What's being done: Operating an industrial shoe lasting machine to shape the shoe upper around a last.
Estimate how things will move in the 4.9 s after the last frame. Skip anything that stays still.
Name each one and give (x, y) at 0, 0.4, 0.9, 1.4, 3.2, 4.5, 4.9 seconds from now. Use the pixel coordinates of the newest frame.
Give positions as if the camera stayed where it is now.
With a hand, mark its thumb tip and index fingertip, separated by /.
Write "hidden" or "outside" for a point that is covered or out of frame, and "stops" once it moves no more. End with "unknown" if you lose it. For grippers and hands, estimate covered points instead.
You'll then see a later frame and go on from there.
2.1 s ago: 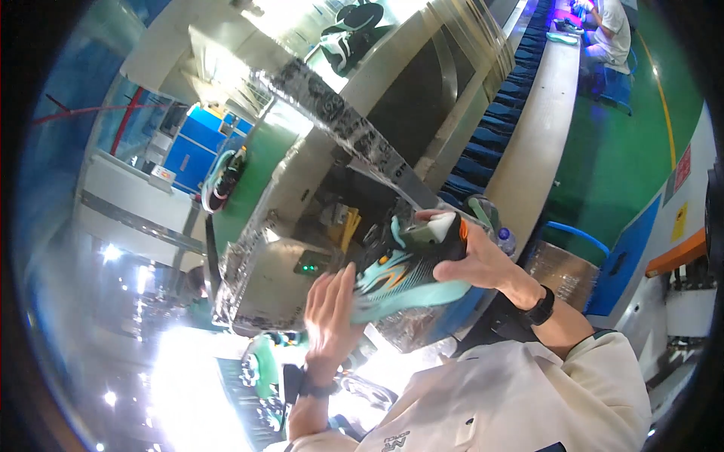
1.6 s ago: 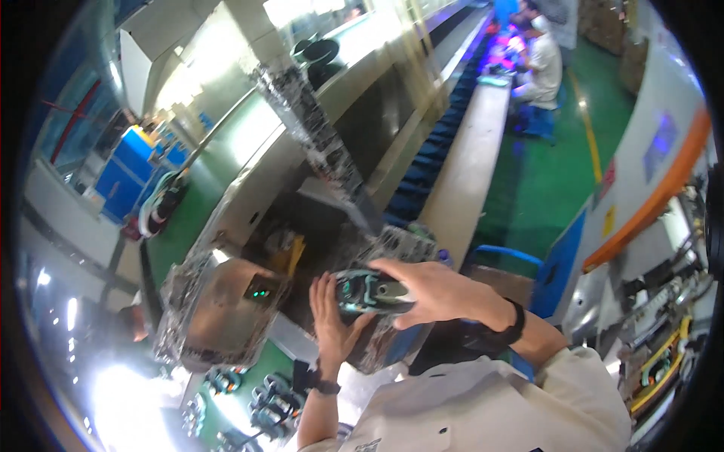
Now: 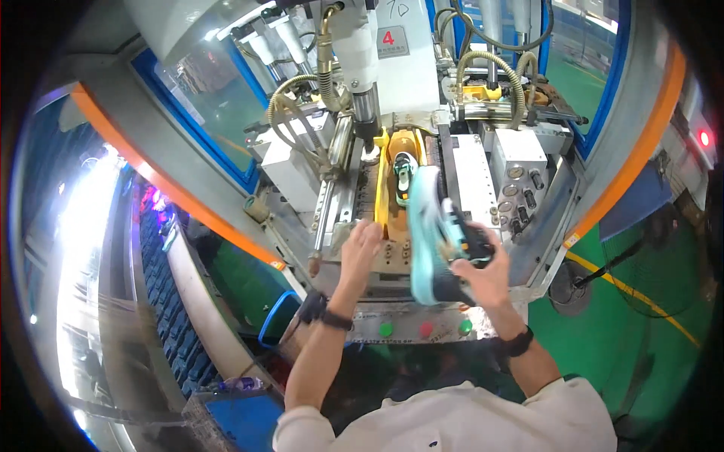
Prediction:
black and turquoise sneaker: (443, 237) (515, 211) (412, 177) (399, 179) hidden hidden hidden
black and turquoise sneaker: (404, 176) (406, 172) (333, 245) (275, 385) outside hidden hidden
black and turquoise sneaker: hidden hidden hidden hidden hidden outside (210, 432)
left hand: (369, 228)/(369, 220) (420, 185)/(396, 179) (336, 287)/(338, 274) (296, 415)/(290, 411) unknown
right hand: (453, 265)/(464, 229) (522, 230)/(540, 206) (411, 162)/(425, 155) (394, 187)/(405, 167) (197, 370)/(202, 362) (190, 449)/(155, 425) (223, 437)/(199, 416)

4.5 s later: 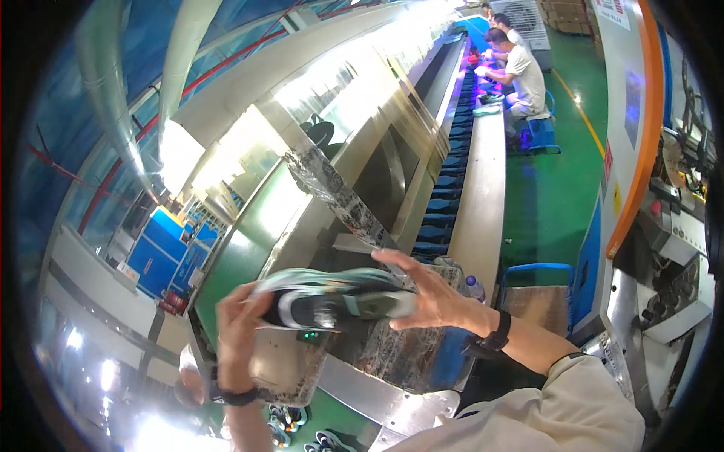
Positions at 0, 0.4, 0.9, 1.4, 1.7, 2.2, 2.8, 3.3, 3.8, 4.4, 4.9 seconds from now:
black and turquoise sneaker: (334, 299) (404, 303) (402, 298) (384, 285) (416, 316) hidden hidden hidden (699, 309) stops
black and turquoise sneaker: hidden hidden hidden hidden hidden hidden hidden (668, 342) (552, 378) (500, 430) (393, 434)
left hand: (266, 292)/(272, 283) (374, 303)/(360, 293) (420, 337)/(398, 315) (402, 333)/(384, 313) (405, 344)/(418, 323) (679, 355)/(675, 335) (695, 322)/(695, 297) (651, 355)/(652, 337) (535, 411)/(533, 398) (497, 443)/(497, 440) (402, 441)/(391, 435)
right hand: (397, 326)/(389, 262) (423, 331)/(429, 290) (397, 308)/(398, 279) (399, 306)/(394, 278) (441, 360)/(463, 318) unknown

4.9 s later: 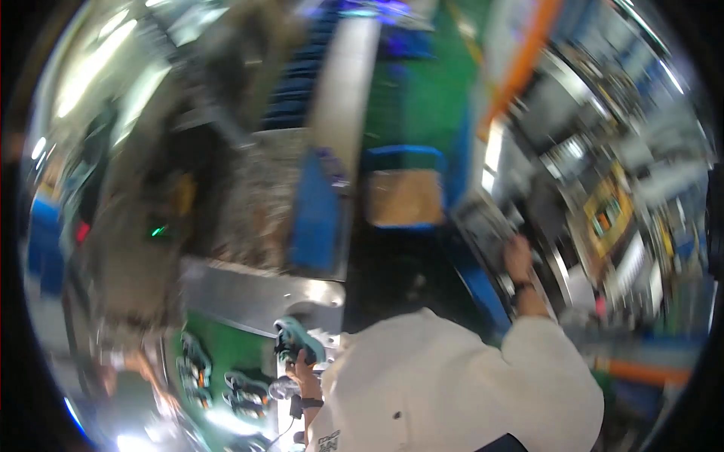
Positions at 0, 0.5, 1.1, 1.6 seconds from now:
black and turquoise sneaker: (296, 342) (293, 329) (308, 324) (263, 321)
left hand: (308, 348)/(296, 344) (314, 342)/(294, 341) (325, 329)/(311, 338) (265, 322)/(263, 322)
right hand: (515, 246)/(518, 241) (516, 248)/(518, 244) (521, 230)/(523, 226) (328, 105)/(327, 97)

